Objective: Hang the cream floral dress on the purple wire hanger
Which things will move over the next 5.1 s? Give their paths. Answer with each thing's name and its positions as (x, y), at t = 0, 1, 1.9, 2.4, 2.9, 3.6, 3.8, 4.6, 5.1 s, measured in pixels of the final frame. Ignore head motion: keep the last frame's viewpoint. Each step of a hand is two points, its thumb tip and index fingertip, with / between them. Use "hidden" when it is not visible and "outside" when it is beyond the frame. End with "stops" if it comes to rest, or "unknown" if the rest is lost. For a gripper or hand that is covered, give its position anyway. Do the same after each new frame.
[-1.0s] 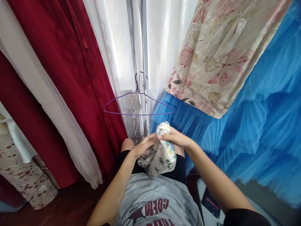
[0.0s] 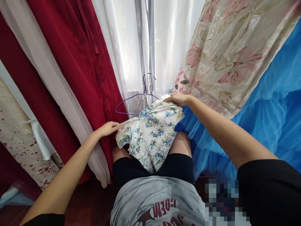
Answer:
cream floral dress: (150, 134) (151, 126) (137, 131) (152, 129) (152, 130) (151, 131) (151, 131) (154, 127) (157, 131)
purple wire hanger: (142, 102) (144, 89) (150, 103) (152, 99) (156, 101) stops
left hand: (122, 127)/(119, 129) (130, 95)/(124, 100) unknown
right hand: (163, 103)/(165, 102) (180, 92)/(176, 96) (173, 123)/(177, 112) (176, 112)/(179, 97) (154, 141)/(157, 142) (157, 140)/(157, 146) (160, 141)/(160, 147) (159, 103)/(160, 108) (164, 100)/(162, 104)

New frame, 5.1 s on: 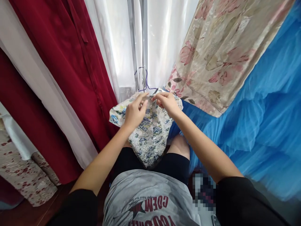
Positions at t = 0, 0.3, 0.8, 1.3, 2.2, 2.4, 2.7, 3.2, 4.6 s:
cream floral dress: (148, 129) (148, 126) (154, 125) (161, 138) (167, 156) (159, 156) (146, 143) (139, 132) (147, 127)
left hand: (147, 103)/(150, 97) (141, 91)/(142, 94) (123, 124)/(122, 127) (154, 127)/(155, 130) (160, 154)/(160, 156) unknown
right hand: (155, 97)/(153, 102) (150, 109)/(150, 111) (154, 125)/(153, 130) (168, 143)/(168, 141) (165, 152)/(166, 152) (168, 147)/(177, 149) (164, 124)/(161, 123) (151, 112)/(154, 117) unknown

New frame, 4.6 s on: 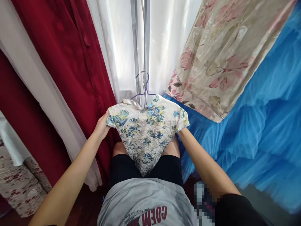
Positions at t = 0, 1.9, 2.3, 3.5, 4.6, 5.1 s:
cream floral dress: (147, 131) hidden (142, 136) (141, 131) (139, 133) (135, 128)
purple wire hanger: (145, 95) hidden (136, 98) stops

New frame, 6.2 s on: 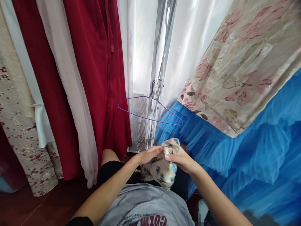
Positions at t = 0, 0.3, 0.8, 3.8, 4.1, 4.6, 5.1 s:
cream floral dress: (161, 164) (166, 156) (152, 143) (150, 134) (152, 133) (149, 135) (149, 134)
purple wire hanger: (150, 108) (150, 108) (150, 108) (150, 108) (153, 100) (152, 96) (149, 96)
left hand: (164, 149)/(170, 156) (152, 159)/(147, 158) (129, 138)/(127, 137) (126, 107)/(128, 105) (139, 101)/(141, 98) (146, 96)/(146, 97) (143, 96)/(142, 97)
right hand: (165, 156)/(163, 153) (185, 143)/(187, 143) (167, 107)/(168, 109) unknown

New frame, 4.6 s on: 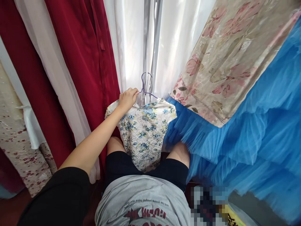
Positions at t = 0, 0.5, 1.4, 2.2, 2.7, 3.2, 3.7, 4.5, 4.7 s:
cream floral dress: (143, 131) (143, 130) (147, 129) (118, 153) (141, 130) (145, 128) (148, 131) (152, 128) (153, 126)
purple wire hanger: (143, 93) (140, 93) (143, 90) (131, 116) (154, 102) (147, 96) (153, 99) stops
left hand: (138, 93)/(138, 94) (135, 93)/(134, 94) (139, 93)/(140, 96) (149, 94)/(154, 103) unknown

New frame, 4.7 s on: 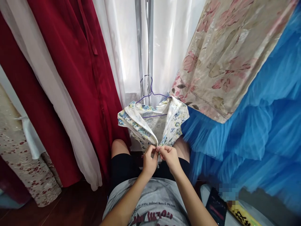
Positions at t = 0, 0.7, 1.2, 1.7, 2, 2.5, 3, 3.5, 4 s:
cream floral dress: (154, 127) (153, 129) (150, 130) (153, 133) (152, 129) (151, 124) (169, 126) (175, 146) (164, 167)
left hand: (157, 150)/(158, 153) (151, 156)/(153, 157) (149, 158)/(150, 161) (148, 111)/(151, 103) (149, 104)/(151, 105) (125, 122)/(128, 122) (170, 137)/(168, 145) (172, 138)/(178, 134) (143, 165)/(146, 165)
right hand: (157, 147)/(159, 155) (152, 149)/(157, 155) (154, 101)/(154, 104) (156, 104)/(156, 110) (153, 110)/(155, 116) (154, 133)/(156, 140) (165, 146)/(170, 136) (174, 155)/(171, 149) (173, 160)/(173, 169)

